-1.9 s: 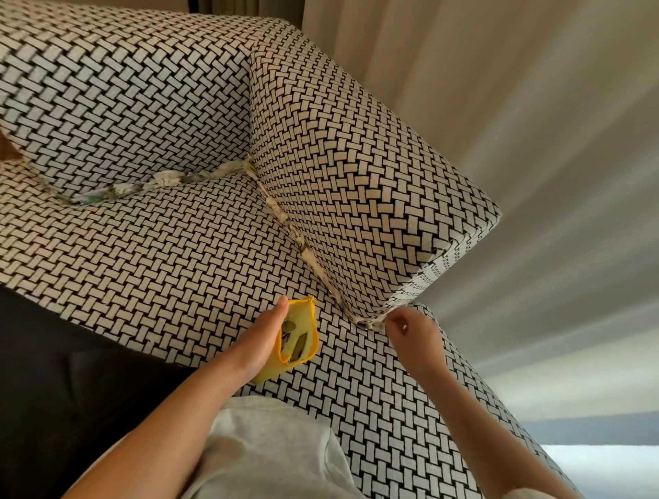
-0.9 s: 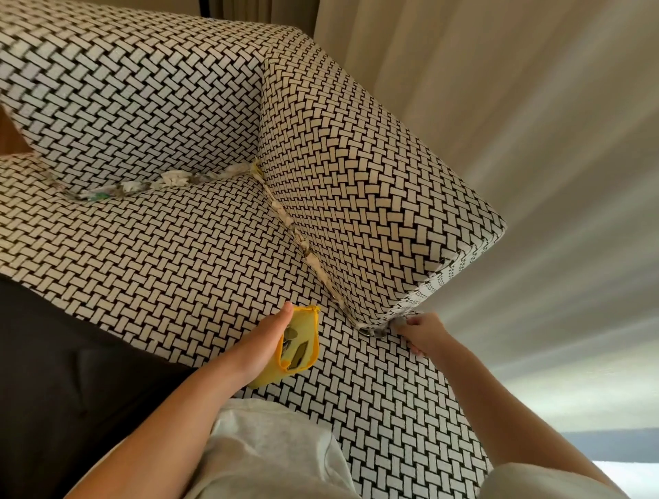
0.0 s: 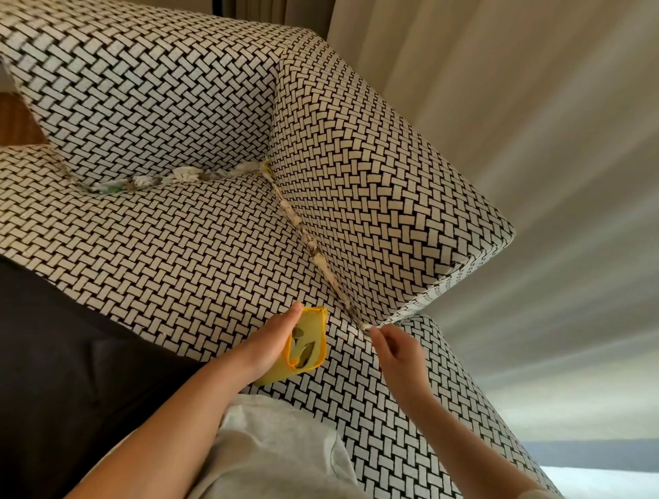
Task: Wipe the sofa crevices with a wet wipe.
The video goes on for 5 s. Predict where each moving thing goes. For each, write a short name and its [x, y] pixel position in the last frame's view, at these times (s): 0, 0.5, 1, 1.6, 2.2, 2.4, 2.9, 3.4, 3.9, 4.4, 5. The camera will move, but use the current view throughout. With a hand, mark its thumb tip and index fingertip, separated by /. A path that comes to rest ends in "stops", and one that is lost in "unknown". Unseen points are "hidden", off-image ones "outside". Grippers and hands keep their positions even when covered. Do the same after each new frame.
yellow zip pouch: [301, 346] [299, 346] [299, 346] [297, 347] [296, 347] [296, 347] [296, 347] [295, 342] [290, 331] stops
silver coin: hidden hidden hidden hidden hidden hidden [368, 331] [309, 319] hidden hidden hidden
left hand: [305, 298]/[308, 328] [306, 295]/[308, 325] [302, 298]/[314, 329] [302, 299]/[309, 317] [302, 300]/[308, 309] [302, 300]/[305, 309] [298, 299]/[300, 308] [295, 292]/[321, 322] [283, 286]/[303, 314] [287, 290]/[296, 321] [283, 287]/[293, 311]
right hand: [371, 330]/[376, 352] [376, 337]/[376, 332] [379, 338]/[381, 359] [355, 330]/[349, 335] [366, 336]/[368, 324] [365, 332]/[367, 328] [369, 330]/[368, 345] [309, 318]/[304, 326] [335, 310]/[326, 320] [365, 332]/[363, 321] [355, 316]/[355, 311]

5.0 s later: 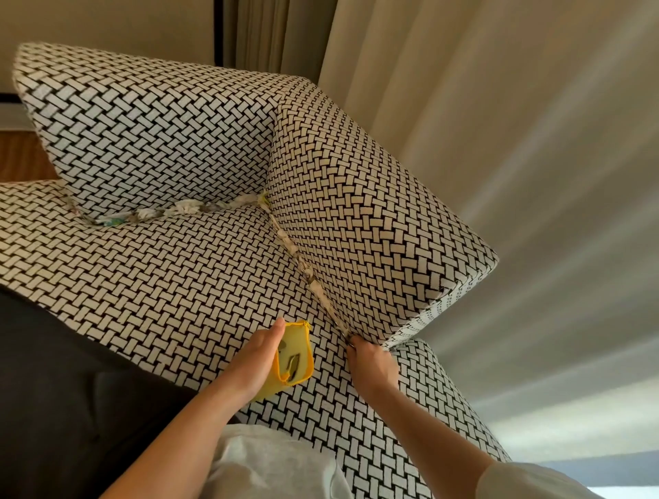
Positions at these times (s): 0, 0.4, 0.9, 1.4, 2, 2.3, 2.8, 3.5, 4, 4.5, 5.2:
silver coin: hidden hidden hidden hidden hidden hidden [343, 337] [290, 344] hidden hidden hidden
left hand: [282, 314]/[291, 338] [281, 314]/[290, 341] [283, 315]/[290, 343] [279, 314]/[287, 339] [278, 314]/[289, 346] [278, 314]/[286, 340] [278, 313]/[287, 346] [280, 311]/[296, 355] [277, 314]/[286, 341] [276, 313]/[287, 342] [274, 313]/[280, 332]
right hand: [352, 342]/[351, 337] [348, 351]/[347, 360] [359, 361]/[356, 350] [341, 336]/[341, 352] [348, 340]/[344, 339] [338, 345]/[345, 330] [335, 335]/[340, 336] [311, 325]/[296, 339] [323, 328]/[332, 318] [321, 330]/[333, 323] [338, 326]/[335, 331]

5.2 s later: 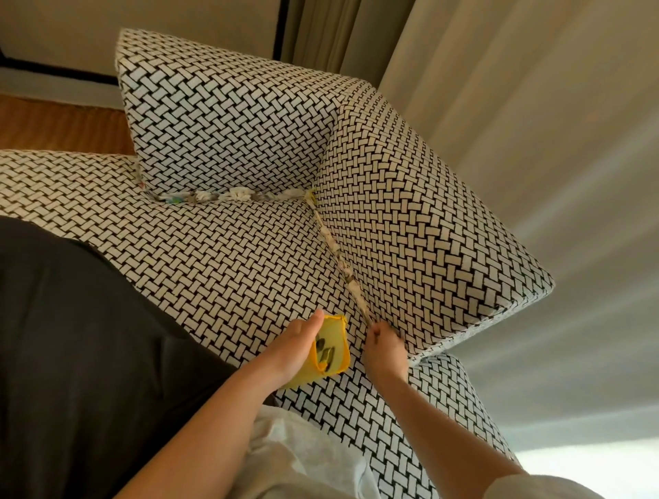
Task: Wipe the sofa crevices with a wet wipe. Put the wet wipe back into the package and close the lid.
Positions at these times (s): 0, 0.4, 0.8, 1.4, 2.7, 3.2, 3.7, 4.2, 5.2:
yellow zip pouch: [324, 351] [324, 350] [288, 325] [162, 225] [3, 92] outside outside outside [5, 137]
silver coin: hidden [361, 327] [295, 302] hidden hidden hidden hidden hidden hidden
left hand: [322, 307]/[321, 326] [322, 304]/[322, 328] [272, 285]/[302, 303] [154, 218]/[197, 226] outside outside outside outside outside
right hand: [374, 329]/[370, 334] [366, 319]/[359, 326] [306, 286]/[297, 296] [161, 251]/[156, 215] [55, 61]/[40, 44] outside outside [0, 54]/outside [16, 119]/[12, 117]

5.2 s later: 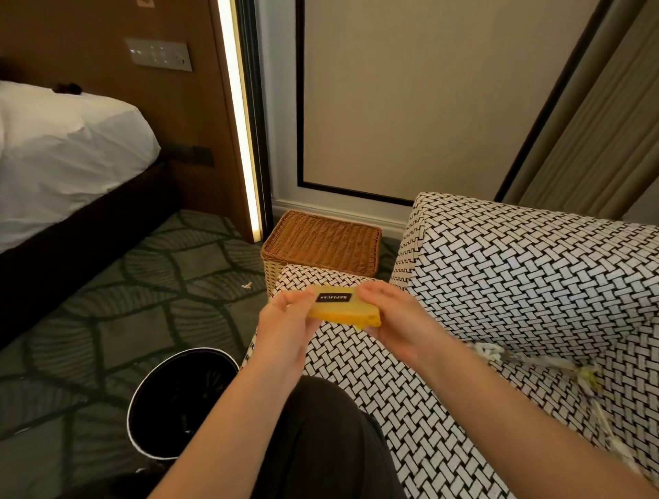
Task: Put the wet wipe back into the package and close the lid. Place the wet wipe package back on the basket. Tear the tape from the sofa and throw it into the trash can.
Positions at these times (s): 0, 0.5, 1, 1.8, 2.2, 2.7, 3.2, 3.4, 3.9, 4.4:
yellow zip pouch: [343, 307] [327, 284] [337, 254] stops
left hand: [314, 289]/[318, 294] [310, 273]/[299, 267] [313, 260]/[311, 257] [311, 267]/[313, 267] [319, 311]/[327, 318] [336, 345]/[319, 347] [421, 365]/[407, 348] [416, 351]/[401, 325] [411, 335]/[400, 332] [413, 335]/[410, 336]
right hand: [353, 293]/[348, 286] [340, 280]/[341, 276] [345, 251]/[351, 247] [334, 256]/[330, 267] [335, 303]/[337, 288] [400, 383]/[396, 368] [443, 361]/[465, 346] [434, 348]/[457, 335] [439, 339]/[446, 338] [454, 342]/[453, 341]

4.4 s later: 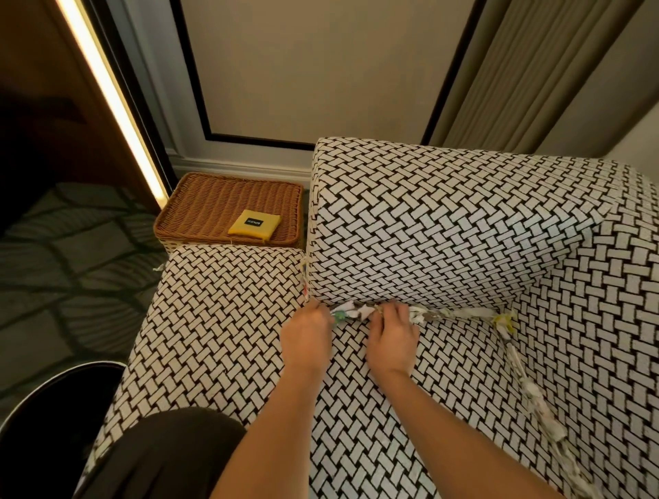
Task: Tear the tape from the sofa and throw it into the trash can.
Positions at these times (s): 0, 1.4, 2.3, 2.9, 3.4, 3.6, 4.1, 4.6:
crumpled tissue with green wrapper: [352, 312] [61, 355] [80, 455] stops
left hand: [330, 313]/[328, 314] [14, 356]/[27, 352] [22, 432]/[21, 417] [9, 407]/[32, 402] [203, 372]/[218, 372] [292, 358]/[301, 358] [334, 355]/[326, 315] [341, 320]/[317, 307]
right hand: [377, 311]/[377, 309] [119, 320]/[108, 318] [65, 406]/[85, 390] [43, 379]/[43, 377] [256, 366]/[247, 365] [340, 365]/[337, 347] [359, 338]/[373, 313] [358, 317]/[373, 302]

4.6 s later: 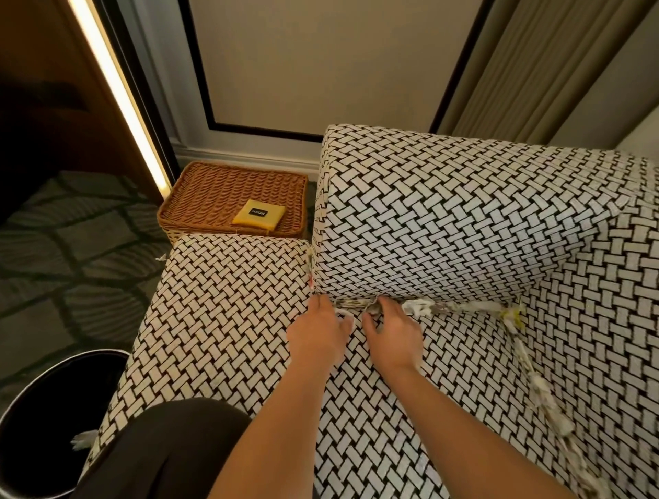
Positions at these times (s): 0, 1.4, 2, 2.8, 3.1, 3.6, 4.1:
wad of white tissue scraps: [357, 309] [356, 311] [360, 310] [361, 301] [368, 307] [359, 329] [375, 325]
left hand: [349, 312]/[324, 298] [318, 310]/[320, 312] [346, 309]/[330, 303] [343, 295]/[341, 295] [354, 305]/[358, 313] [332, 315]/[324, 297] [365, 320]/[360, 323]
right hand: [366, 309]/[380, 294] [387, 308]/[383, 311] [365, 309]/[390, 302] [374, 296]/[373, 304] [379, 304]/[375, 316] [357, 335]/[376, 312] [380, 329]/[380, 337]

